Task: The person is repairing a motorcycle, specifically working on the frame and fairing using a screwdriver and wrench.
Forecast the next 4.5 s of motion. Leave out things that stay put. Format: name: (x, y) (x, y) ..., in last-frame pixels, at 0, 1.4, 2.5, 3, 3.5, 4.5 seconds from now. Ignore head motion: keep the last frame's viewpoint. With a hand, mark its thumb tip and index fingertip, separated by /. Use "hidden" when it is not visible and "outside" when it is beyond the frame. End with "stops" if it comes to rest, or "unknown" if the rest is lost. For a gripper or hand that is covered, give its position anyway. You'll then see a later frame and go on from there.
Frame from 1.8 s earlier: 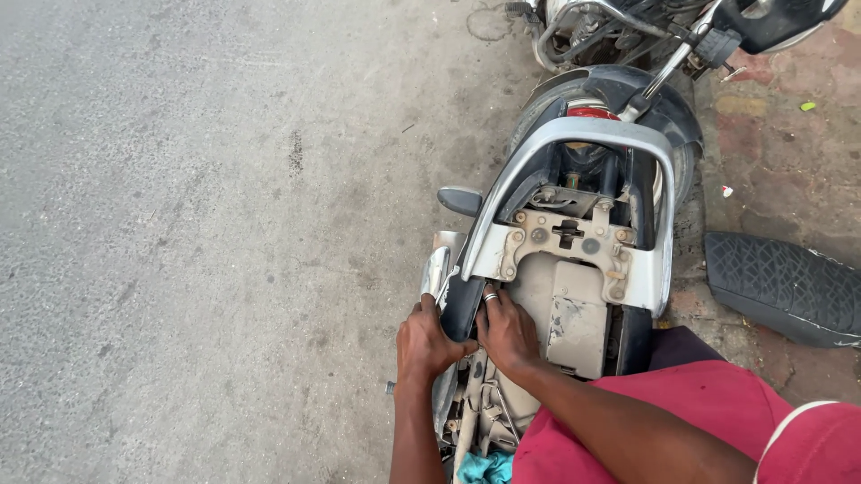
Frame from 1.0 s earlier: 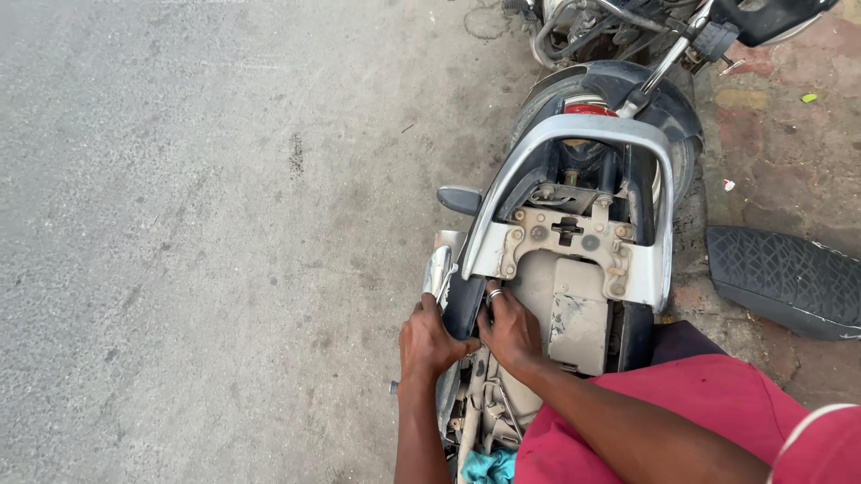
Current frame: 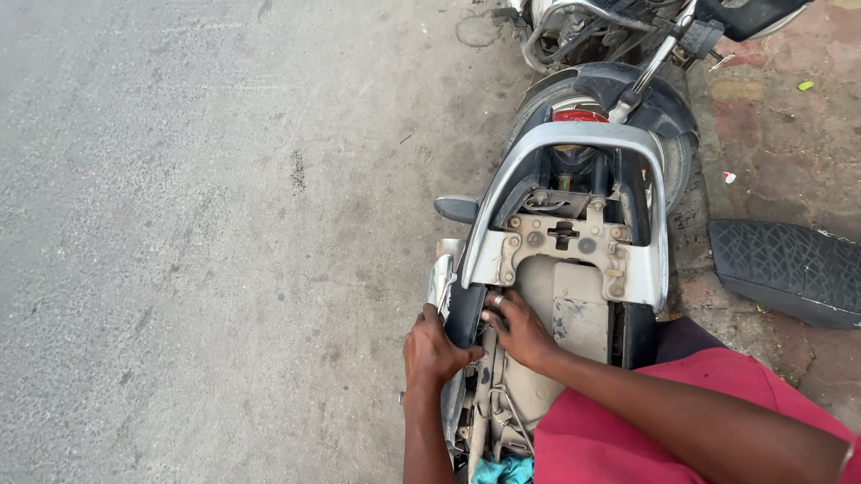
red-handled screwdriver: (521, 433) (521, 433) (521, 433) (521, 433) (521, 433) (559, 448)
left hand: (481, 356)/(438, 319) (482, 357)/(442, 323) (483, 357)/(442, 321) (483, 356)/(443, 321) (482, 354)/(443, 322) (493, 398)/(473, 412)
right hand: (488, 314)/(490, 302) (495, 331)/(495, 309) (491, 347)/(495, 290) (490, 344)/(493, 292) (493, 349)/(495, 294) (540, 429)/(550, 425)

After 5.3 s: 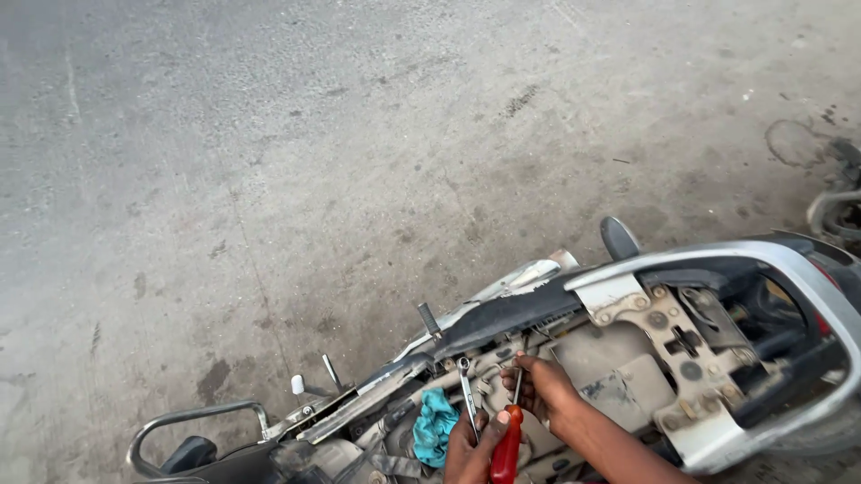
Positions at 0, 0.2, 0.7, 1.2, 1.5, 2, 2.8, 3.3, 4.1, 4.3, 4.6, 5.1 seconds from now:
red-handled screwdriver: (511, 421) (494, 393) (528, 387) (521, 401) (528, 376) (535, 399) (542, 367) (548, 374) (576, 348) (572, 356) (575, 338) (582, 335)
silver ring wrench: (470, 401) (462, 391) (489, 391) (436, 398) (446, 405) (450, 412) (449, 419) (453, 420) (441, 439) (441, 442) (444, 445) (438, 457)
left hand: (501, 413)/(499, 408) (474, 385)/(497, 392) (497, 376)/(496, 380) (448, 384)/(449, 394) (457, 394)/(460, 404) (460, 396)/(467, 409) (458, 398)/(465, 408) (461, 393)/(467, 411) (443, 404)/(457, 411) (444, 407)/(458, 414) (444, 413)/(463, 416) (436, 424)/(448, 426)
right hand: (521, 358)/(513, 366) (517, 353)/(508, 366) (525, 345)/(518, 352) (519, 353)/(514, 367) (526, 339)/(524, 344) (529, 349)/(523, 361) (533, 330)/(530, 334) (535, 334)/(529, 341) (555, 319)/(550, 314) (553, 321)/(544, 319) (551, 311)/(528, 318) (553, 309)/(531, 316)

